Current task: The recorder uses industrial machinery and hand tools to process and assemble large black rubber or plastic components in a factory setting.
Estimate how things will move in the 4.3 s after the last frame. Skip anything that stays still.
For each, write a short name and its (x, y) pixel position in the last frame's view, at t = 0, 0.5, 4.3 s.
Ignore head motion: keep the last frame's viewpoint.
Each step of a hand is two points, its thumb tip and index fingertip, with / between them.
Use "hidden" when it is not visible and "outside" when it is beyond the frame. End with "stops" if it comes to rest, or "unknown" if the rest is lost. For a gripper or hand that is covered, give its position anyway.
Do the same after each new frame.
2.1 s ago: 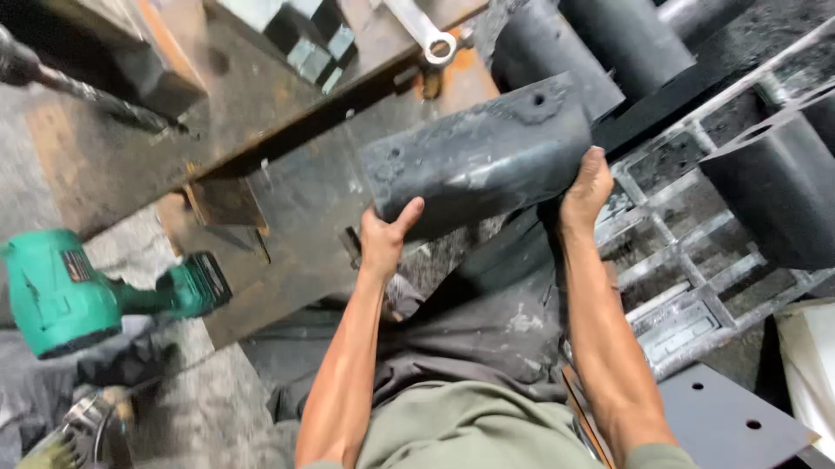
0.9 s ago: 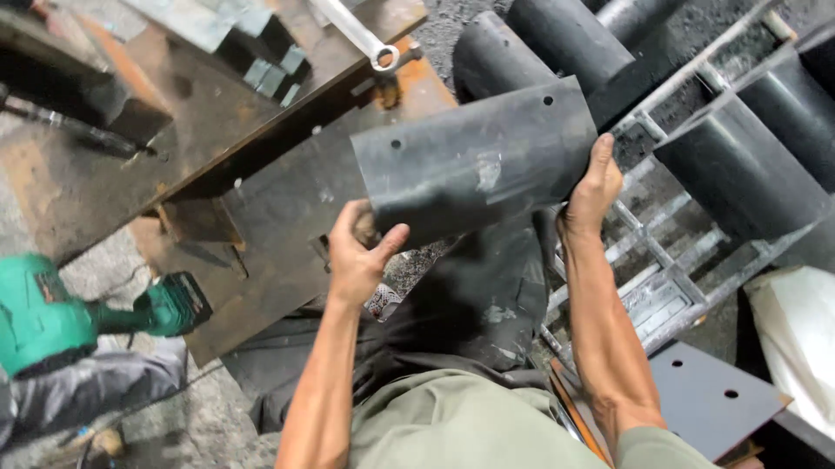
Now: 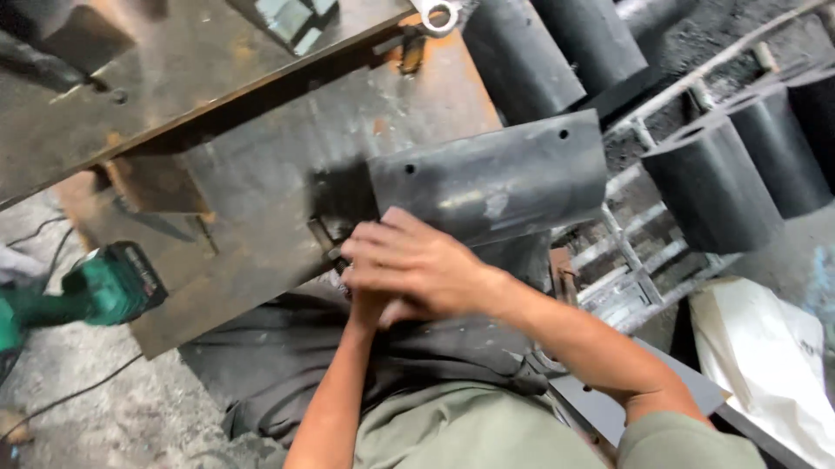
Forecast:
left hand: (419, 268)/(389, 231) (410, 255)/(385, 226) (303, 411)/(278, 420)
right hand: (387, 329)/(349, 282) (637, 183)/(640, 164) unknown

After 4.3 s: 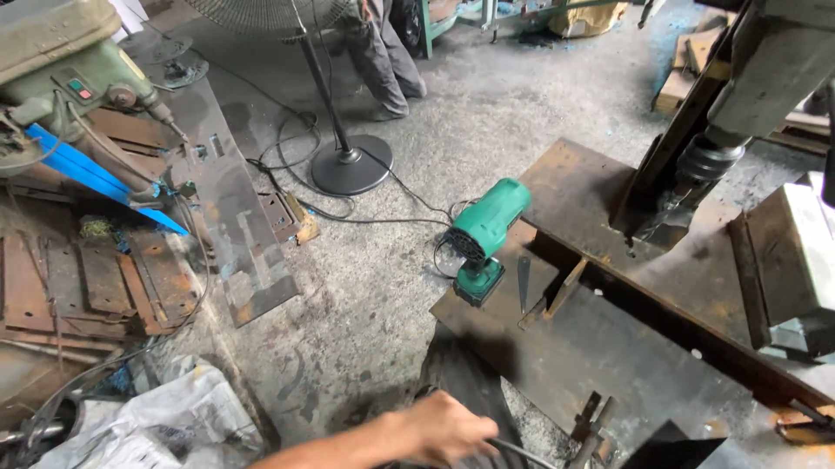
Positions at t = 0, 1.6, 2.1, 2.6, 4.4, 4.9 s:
left hand: (490, 457)/(472, 435) outside outside outside outside outside

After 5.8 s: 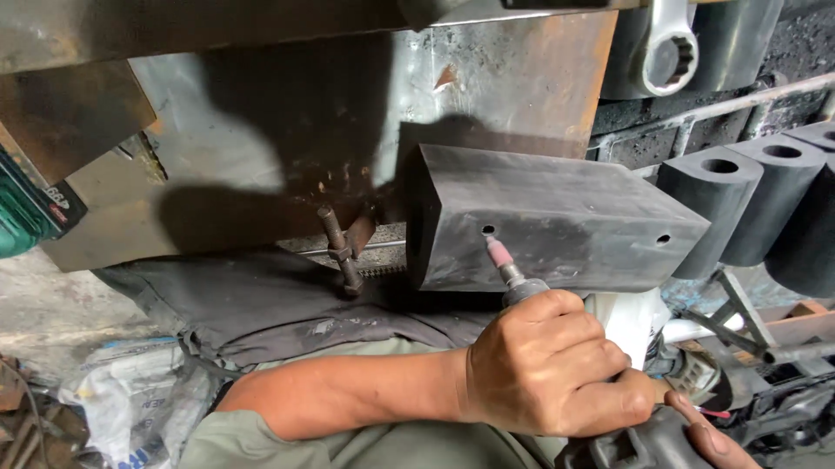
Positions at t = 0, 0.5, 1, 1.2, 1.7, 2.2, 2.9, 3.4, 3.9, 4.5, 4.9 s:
teal die grinder with pink tip: (626, 446) (652, 449) (671, 454) (676, 453) (724, 450) (724, 449) (714, 438) (573, 331) outside outside outside
left hand: (633, 385)/(619, 390) (602, 374)/(600, 378) (595, 372)/(589, 378) (596, 367)/(589, 374) (623, 391)/(609, 391) (609, 382)/(604, 383) (603, 369)/(596, 370) (630, 468)/(622, 465) outside outside outside
right hand: (709, 428)/(679, 405) (741, 435)/(712, 413) (777, 449)/(753, 427) (795, 441)/(758, 421) (834, 417)/(792, 406) outside outside outside unknown

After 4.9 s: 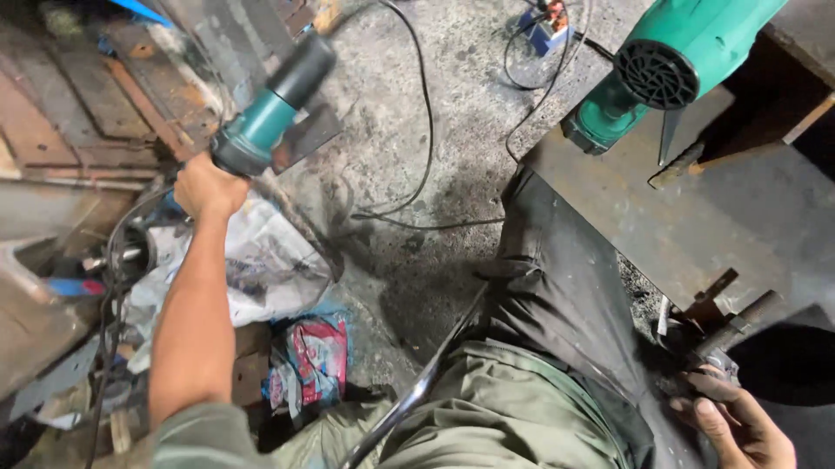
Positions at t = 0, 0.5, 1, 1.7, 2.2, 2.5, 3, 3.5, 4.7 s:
black rubber D-shaped block with drilled holes: (789, 362) (789, 362) (789, 362) outside (797, 404) (782, 415) (794, 410) (813, 424) outside
teal die grinder with pink tip: (261, 124) (288, 88) (320, 89) hidden hidden hidden hidden hidden (702, 260)
left hand: (245, 175)/(223, 166) (261, 149)/(240, 134) (288, 145)/(227, 88) outside (824, 342)/(816, 342) (780, 336)/(782, 342) (770, 322)/(771, 327) (797, 344)/(812, 351) outside
right hand: (705, 404)/(698, 381) (757, 456)/(751, 447) outside outside outside outside outside outside outside

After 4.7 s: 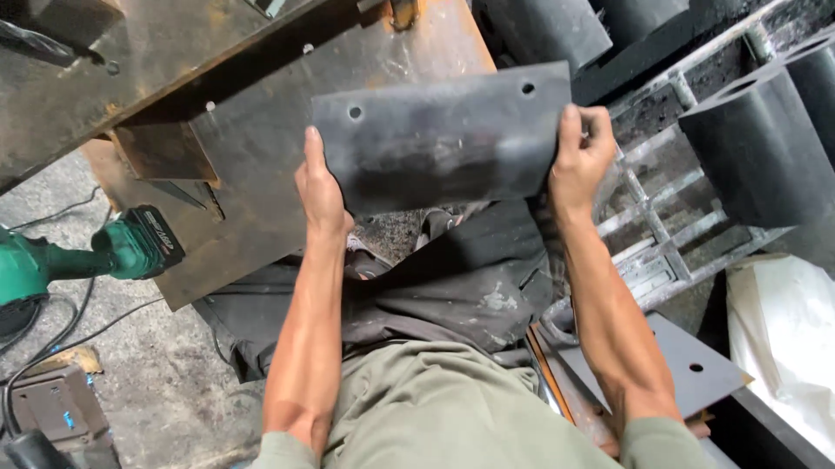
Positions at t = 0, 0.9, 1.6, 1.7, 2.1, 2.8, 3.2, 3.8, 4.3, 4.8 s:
black rubber D-shaped block with drilled holes: (441, 141) (433, 134) (435, 135) (432, 134) (425, 146) (423, 144) (415, 146) (409, 146) (425, 136) (425, 136)
rusty metal jig with handle and two pins: hidden (580, 281) (716, 30) (593, 4) (473, 29) (421, 38) (406, 48) (423, 61) (437, 49) (449, 71)
left hand: (307, 134)/(342, 128) (318, 144)/(343, 145) (357, 156)/(349, 157) (354, 156)/(347, 157) (354, 158)/(344, 152) (353, 155)/(343, 151) (353, 157)/(340, 147) (354, 159)/(349, 153) (191, 57)/(233, 45) (277, 19)/(305, 28)
right hand: (573, 109)/(568, 123) (567, 272)/(585, 268) (669, 118)/(692, 60) (550, 70)/outside (440, 79)/(416, 32) (400, 81)/(429, 32) (392, 92)/(379, 67) (388, 87)/(400, 58) (564, 21)/outside outside

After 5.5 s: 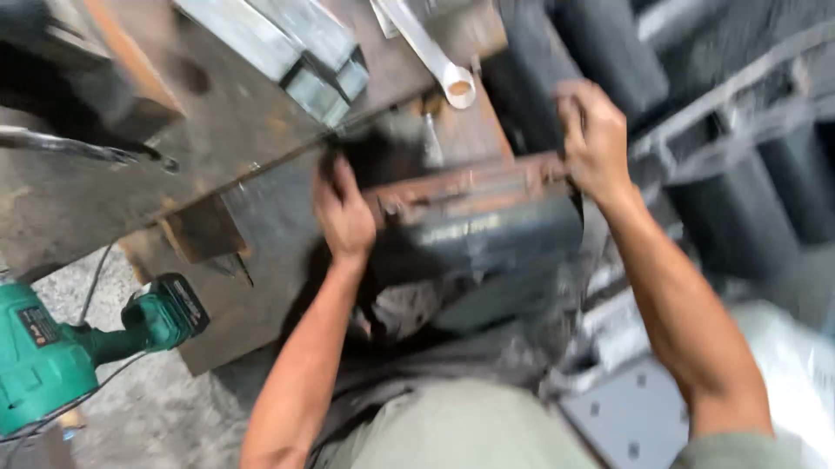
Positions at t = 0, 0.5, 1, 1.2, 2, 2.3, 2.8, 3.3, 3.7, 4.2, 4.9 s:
black rubber D-shaped block with drilled holes: (472, 237) (517, 238) (484, 235) (471, 227) (467, 203) (470, 208) (452, 211) (606, 170) outside (678, 1) outside
rusty metal jig with handle and two pins: (467, 190) (458, 188) (457, 187) (464, 145) (629, 332) (565, 332) (560, 318) (555, 303) stops
left hand: (341, 162)/(340, 156) (504, 240)/(478, 205) (515, 243)/(481, 227) (513, 249)/(482, 198) (379, 230)/(369, 240) (394, 245)/(386, 245) (410, 279)/(386, 251) (619, 224)/(586, 172) outside outside outside
right hand: (571, 91)/(567, 87) (441, 212)/(451, 182) (432, 210)/(438, 188) (527, 185)/(524, 160) (617, 332)/(619, 334) (555, 332)/(561, 326) (595, 270)/(623, 230) (658, 209)/(654, 175) (798, 55)/(806, 50) (735, 25)/(736, 44) (697, 33)/(738, 17)

